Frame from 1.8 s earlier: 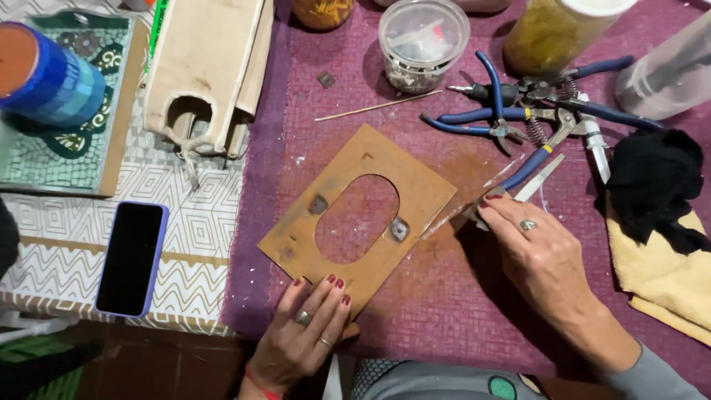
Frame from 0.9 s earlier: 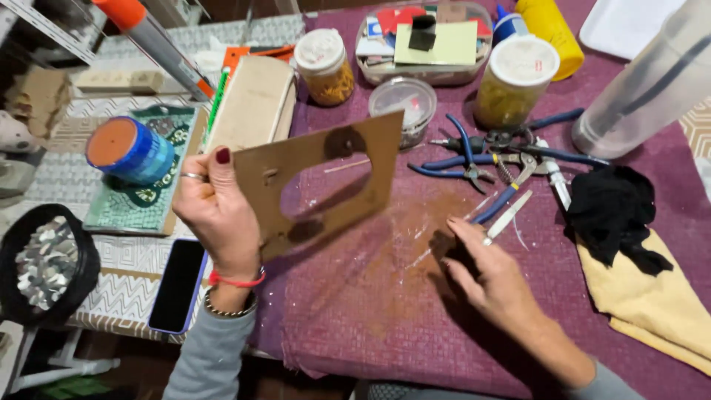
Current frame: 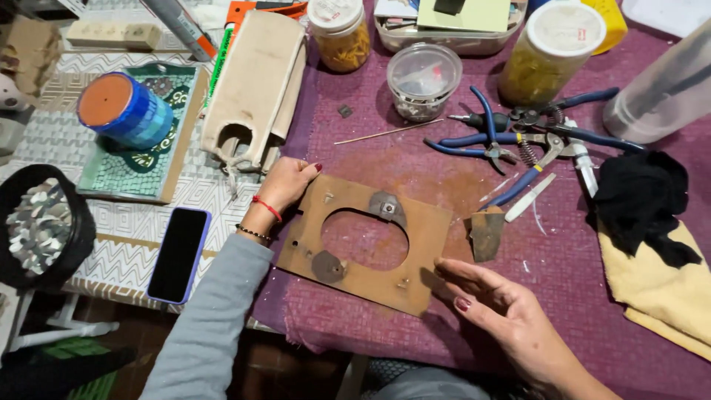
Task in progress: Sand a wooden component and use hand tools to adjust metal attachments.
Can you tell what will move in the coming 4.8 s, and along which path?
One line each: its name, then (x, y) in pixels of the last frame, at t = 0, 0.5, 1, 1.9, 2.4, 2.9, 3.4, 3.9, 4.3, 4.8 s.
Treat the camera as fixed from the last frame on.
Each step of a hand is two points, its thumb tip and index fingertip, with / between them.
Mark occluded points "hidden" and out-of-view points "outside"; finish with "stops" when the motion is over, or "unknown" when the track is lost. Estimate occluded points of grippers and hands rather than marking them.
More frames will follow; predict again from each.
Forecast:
brown wooden plate with oval cutout: (364, 241) (376, 257) (368, 256) (396, 255) (404, 250) stops
worn piece of sandpaper: (485, 233) (505, 224) (520, 252) (525, 261) stops
stubby black and blue screwdriver: (484, 120) (484, 120) (484, 120) (456, 159) (437, 184) (450, 204) (463, 221) (460, 224) (458, 229) (446, 228)
left hand: (314, 168)/(302, 187) (328, 172)/(309, 189) (396, 323)/(394, 293) (437, 316)/(442, 286) (437, 193)/(426, 165) (430, 188)/(436, 187) (425, 189)/(439, 190) (433, 195)/(438, 200) (412, 190)/(434, 199) (424, 193)/(432, 200)
right hand: (459, 308)/(440, 267) (492, 265)/(495, 231) (525, 282)/(517, 250) (475, 123)/(472, 112) (439, 191)/(444, 172) (445, 208)/(448, 189) (451, 223)/(452, 202) (463, 213)/(442, 207) (461, 207)/(449, 201) (453, 217)/(442, 203)

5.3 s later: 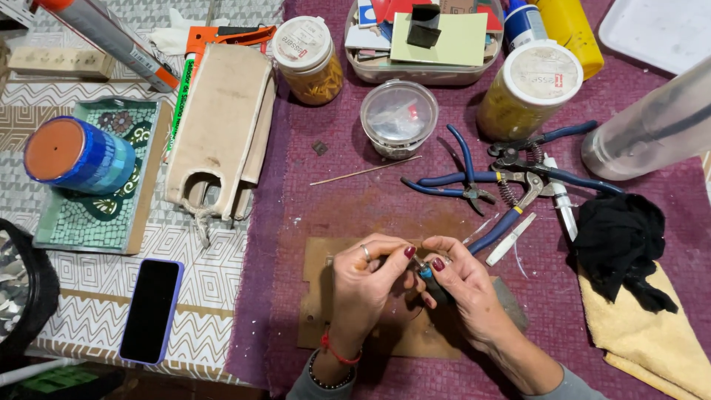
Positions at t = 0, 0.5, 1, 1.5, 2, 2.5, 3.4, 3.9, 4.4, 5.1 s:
brown wooden plate with oval cutout: (384, 300) (384, 300) (382, 295) (394, 295) (399, 302) (393, 286) (389, 277) (395, 274) stops
stubby black and blue screwdriver: (430, 278) (437, 293) (461, 248) (451, 247) (457, 241) (465, 236) (452, 268) (444, 261) (444, 259) (435, 257)
left hand: (412, 254)/(415, 255) (422, 274)/(416, 262) (364, 263)/(358, 249) (449, 365)/(439, 314) (431, 354)/(439, 328) (351, 325)/(351, 302) (453, 353)/(421, 294) (437, 339)/(434, 309) (435, 339)/(435, 308) (432, 336)/(429, 306)
right hand: (435, 268)/(424, 245) (437, 279)/(417, 255) (459, 272)/(446, 242) (457, 262)/(454, 256) (459, 259)/(462, 243) (467, 252)/(472, 239) (458, 270)/(467, 287) (448, 266)/(448, 259) (445, 265)/(448, 259) (439, 264)/(473, 265)

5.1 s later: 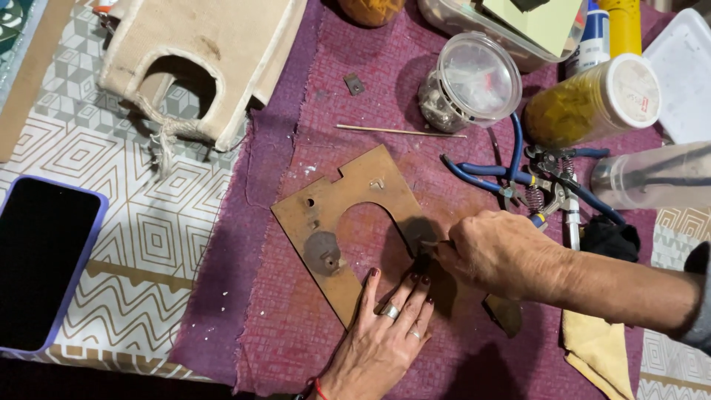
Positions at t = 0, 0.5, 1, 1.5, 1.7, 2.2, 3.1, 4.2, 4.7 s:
stubby black and blue screwdriver: (440, 244) (440, 245) hidden hidden hidden hidden (429, 243) (450, 250) (464, 251)
left hand: (429, 333)/(429, 300) (428, 333)/(430, 300) (424, 332)/(426, 306) (419, 331)/(424, 306) (420, 332)/(423, 308) (417, 332)/(421, 310) (417, 331)/(421, 308) (416, 330)/(420, 309) (411, 340)/(418, 308)
right hand: (446, 255)/(481, 264) (446, 256)/(481, 265) (442, 246)/(472, 252) (441, 243)/(475, 247) (442, 244)/(474, 247) (440, 246)/(469, 250) (449, 246)/(466, 256) (450, 255)/(434, 234) (464, 270)/(452, 248)

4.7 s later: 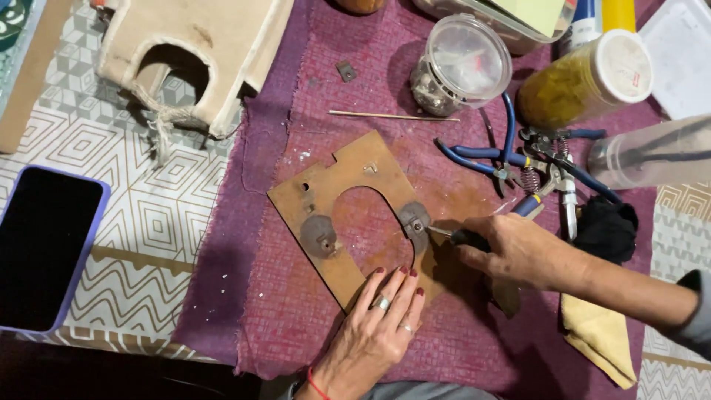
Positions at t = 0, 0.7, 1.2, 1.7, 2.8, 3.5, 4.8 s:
brown wooden plate with oval cutout: (369, 231) (367, 242) (356, 248) (346, 244) (349, 244) (352, 242) (352, 239)
stubby black and blue screwdriver: (464, 238) (465, 244) (457, 211) (438, 215) (427, 221) hidden hidden
left hand: (412, 323)/(419, 293) (409, 342)/(409, 291) (437, 308)/(417, 271) (432, 328)/(430, 285) (434, 319)/(430, 285) (430, 317)/(435, 280) (426, 314)/(428, 284)
right hand: (465, 256)/(452, 235) (464, 256)/(451, 264) (458, 226)/(456, 215) (450, 237)/(453, 216) (433, 236)/(457, 221) (420, 204)/(443, 213) (412, 207)/(437, 209)

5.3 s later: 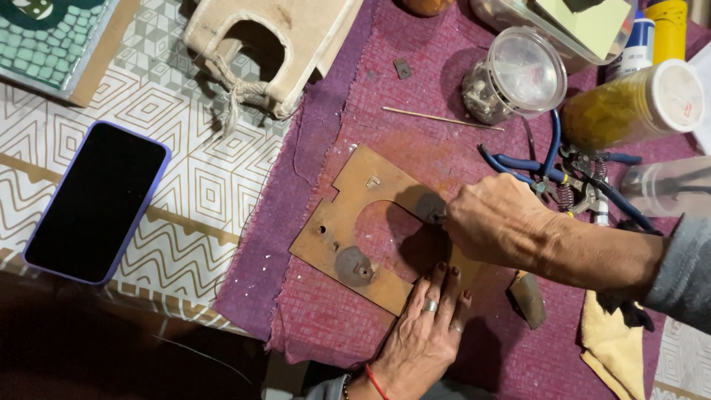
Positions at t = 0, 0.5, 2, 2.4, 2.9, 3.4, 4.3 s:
brown wooden plate with oval cutout: (390, 241) (390, 243) (407, 246) (563, 290) (453, 247) (411, 253) (466, 287)
stubby black and blue screwdriver: hidden hidden (504, 203) (563, 214) (541, 252) (509, 263) (506, 263)
left hand: (461, 325)/(468, 297) (462, 323)/(467, 298) (463, 334)/(482, 310) (507, 378)/(582, 332) (382, 243)/(410, 186) (348, 230)/(358, 182) (405, 334)/(407, 233)
right hand: (463, 225)/(481, 225) (463, 223)/(483, 225) (502, 218)/(515, 198) (560, 231)/(547, 218) (504, 255)/(514, 246) (477, 274)/(489, 269) (473, 274)/(484, 269)

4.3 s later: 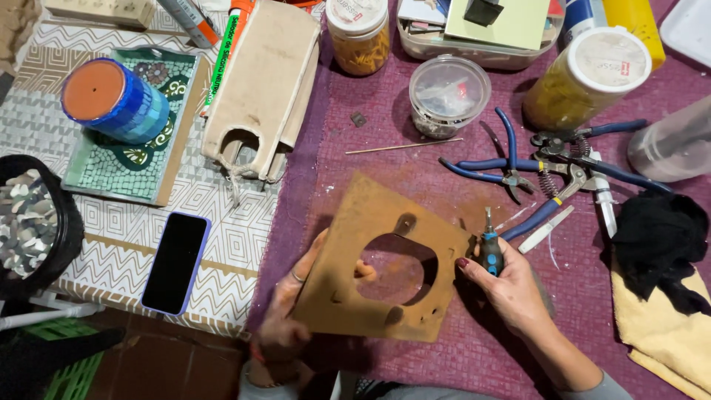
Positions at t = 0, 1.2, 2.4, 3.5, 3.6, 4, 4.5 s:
brown wooden plate with oval cutout: (387, 264) (358, 268) (352, 271) (385, 274) (386, 273) (383, 274) (371, 279)
stubby black and blue screwdriver: (491, 249) (451, 219) stops
small blue-handled cutting pliers: (503, 169) (497, 164) (487, 166) (527, 206) (535, 200) (494, 230) (448, 243)
left hand: (327, 300)/(334, 234) (438, 331)/(437, 281) (415, 338)/(420, 290) (451, 331)/(453, 303) (453, 334)/(453, 305) (460, 353)/(458, 313) (375, 259)/(373, 217)
right hand: (463, 267)/(474, 260) (461, 179)/(484, 144) (479, 175)/(486, 151) (498, 212)/(521, 189) (511, 211)/(541, 169) (481, 247)/(497, 165) (435, 258)/(467, 185)

